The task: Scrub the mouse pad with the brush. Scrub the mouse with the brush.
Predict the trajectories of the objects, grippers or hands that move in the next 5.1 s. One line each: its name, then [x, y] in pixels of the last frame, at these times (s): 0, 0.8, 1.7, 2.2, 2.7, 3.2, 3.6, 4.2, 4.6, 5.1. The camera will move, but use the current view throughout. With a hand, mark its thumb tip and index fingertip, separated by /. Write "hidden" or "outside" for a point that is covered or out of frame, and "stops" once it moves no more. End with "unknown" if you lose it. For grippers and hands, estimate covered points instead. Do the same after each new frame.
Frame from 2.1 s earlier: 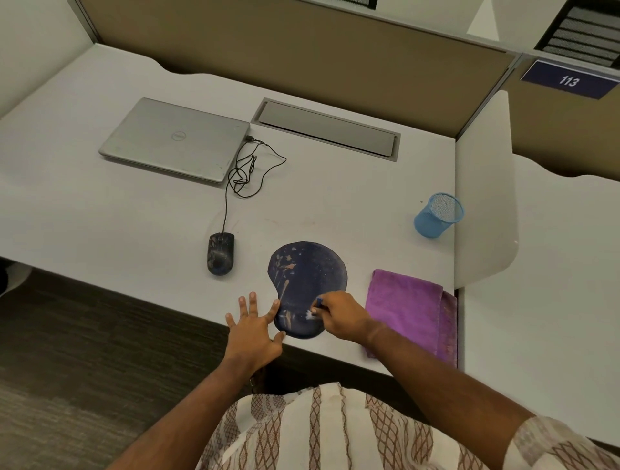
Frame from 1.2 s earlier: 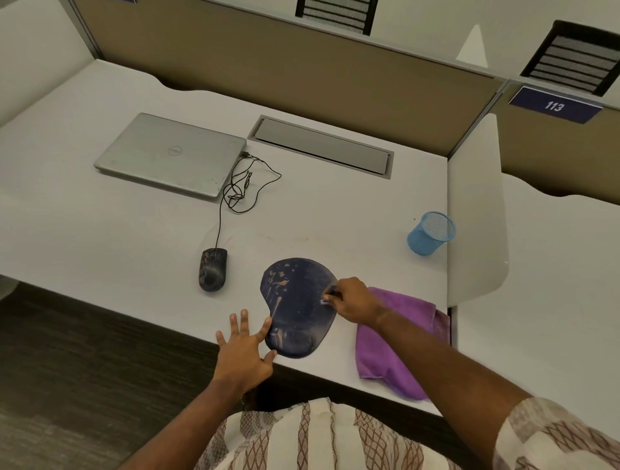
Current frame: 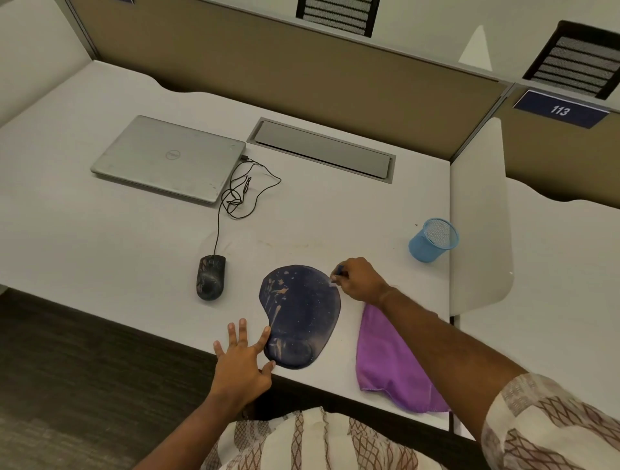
small blue brush: [339, 271] [327, 263] [341, 267] [336, 295] [319, 333] [324, 335] [327, 328] [346, 295] [337, 301] [340, 285]
right hand: [335, 278]/[335, 280] [326, 269]/[327, 269] [336, 277]/[336, 281] [333, 301]/[332, 305] [318, 338]/[313, 342] [322, 338]/[317, 340] [326, 331]/[320, 334] [341, 301]/[337, 304] [330, 312]/[334, 316] [333, 288]/[331, 291]

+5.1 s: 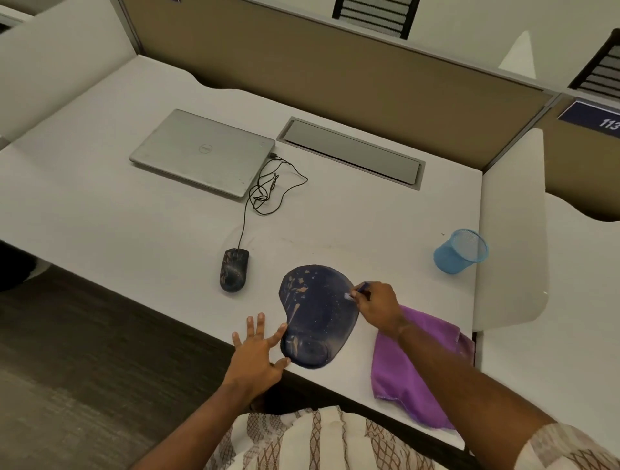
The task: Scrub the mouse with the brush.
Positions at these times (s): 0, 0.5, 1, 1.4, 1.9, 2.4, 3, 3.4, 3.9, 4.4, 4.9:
small blue brush: [360, 289] [268, 262] [252, 260] [249, 257] [252, 251] [255, 242] [264, 244] [264, 243] [260, 266] [258, 282] [261, 272]
left hand: [290, 353]/[282, 320] [238, 292]/[212, 270] [237, 293]/[219, 274] stops
right hand: [353, 291]/[351, 294] [255, 262]/[253, 268] [246, 260]/[242, 264] [242, 256]/[239, 260] [246, 250]/[243, 252] [250, 243]/[247, 245] [255, 242]/[254, 244] [255, 243]/[254, 245] [250, 266]/[246, 269] [247, 279]/[246, 281] [250, 272]/[250, 274]

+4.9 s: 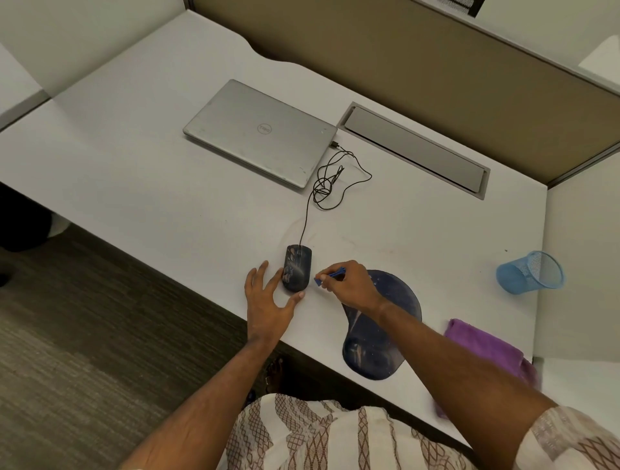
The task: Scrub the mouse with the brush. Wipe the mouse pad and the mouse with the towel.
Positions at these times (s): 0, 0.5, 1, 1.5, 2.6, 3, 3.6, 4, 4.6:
small blue brush: [331, 275] [333, 260] [327, 238] [335, 255] [488, 284] [590, 261] [537, 263] [548, 268] [546, 276]
purple towel: [486, 358] [486, 358] [486, 358] [486, 358] [486, 358] [486, 358] [486, 358] [486, 358] outside
left hand: [301, 294]/[280, 271] [301, 294]/[281, 271] [301, 293]/[281, 271] [301, 294]/[281, 272] [298, 305]/[280, 274] [311, 309]/[276, 277] [307, 346]/[275, 342] [335, 349]/[330, 338] [485, 338]/[480, 319]
right hand: [321, 274]/[318, 276] [323, 259]/[320, 261] [319, 240]/[317, 240] [327, 252]/[325, 254] [489, 282]/[486, 281] [593, 262]/[591, 266] [553, 266]/[554, 269] [573, 262]/[576, 255] [509, 360]/[510, 338]

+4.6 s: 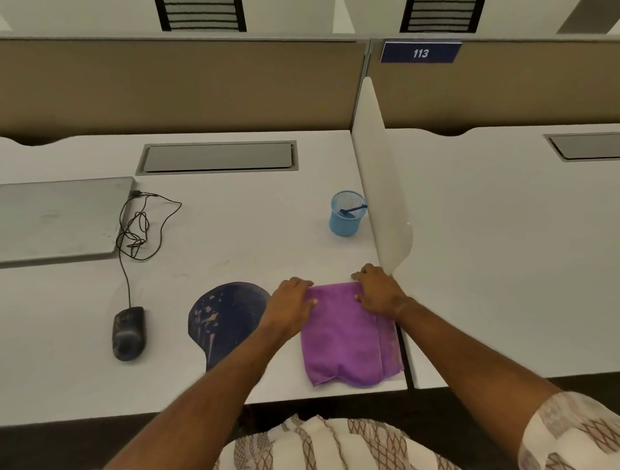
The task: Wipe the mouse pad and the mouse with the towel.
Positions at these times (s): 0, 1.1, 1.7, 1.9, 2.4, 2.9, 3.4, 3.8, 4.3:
purple towel: [350, 332] [346, 349] [346, 352] [345, 349] [284, 316] [245, 357] [236, 335] [231, 348] [211, 307]
left hand: [315, 295]/[311, 279] [317, 389]/[328, 370] [256, 376]/[255, 367] [212, 391]/[195, 390] [210, 387]/[135, 405] [209, 392]/[136, 411] [222, 387]/[141, 413] [219, 387]/[135, 414] [217, 385]/[141, 407]
right hand: [356, 297]/[355, 277] [379, 375]/[372, 360] [340, 388]/[327, 351] [337, 383]/[324, 347] [298, 334]/[280, 309] [245, 384]/[217, 374] [238, 353]/[209, 348] [228, 364]/[201, 364] [205, 313]/[187, 308]

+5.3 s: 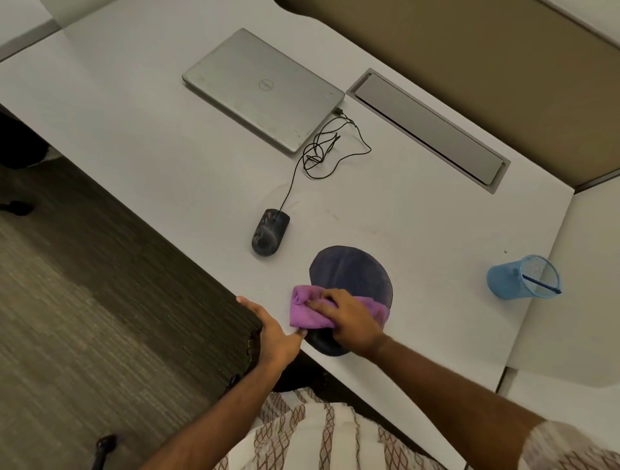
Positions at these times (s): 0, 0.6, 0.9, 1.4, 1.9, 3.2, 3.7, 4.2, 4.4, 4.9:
purple towel: [335, 309] [338, 289] [340, 287] [335, 313] [353, 342] [356, 348] [351, 343] [380, 348] [344, 335] [352, 260]
right hand: [325, 315]/[309, 297] [334, 303]/[315, 285] [334, 289]/[320, 275] [333, 318]/[316, 305] [342, 349]/[327, 341] [337, 353]/[331, 337] [338, 352]/[326, 344] [372, 354]/[353, 339] [334, 344]/[322, 321] [350, 255]/[337, 240]

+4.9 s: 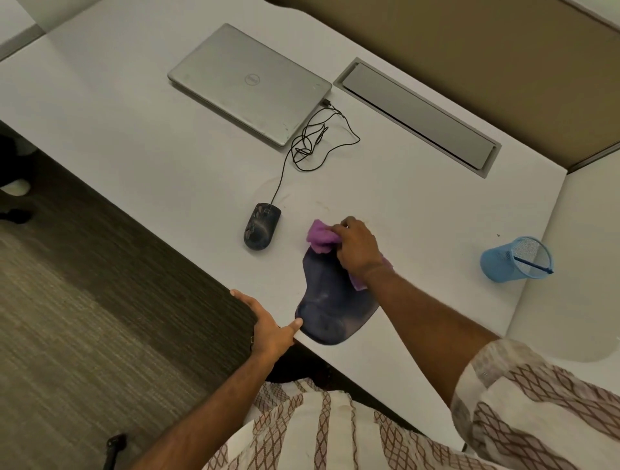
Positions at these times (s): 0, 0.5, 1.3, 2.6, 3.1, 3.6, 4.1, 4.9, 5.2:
purple towel: [344, 250] [338, 307] [345, 315] [357, 328] [390, 278] [369, 350] [337, 336] [368, 362] [376, 349]
right hand: [342, 246]/[328, 231] [328, 309]/[315, 295] [336, 317]/[322, 301] [349, 335]/[338, 312] [387, 282]/[382, 267] [356, 351]/[349, 329] [326, 337]/[315, 312] [350, 355]/[343, 355] [365, 351]/[357, 338]

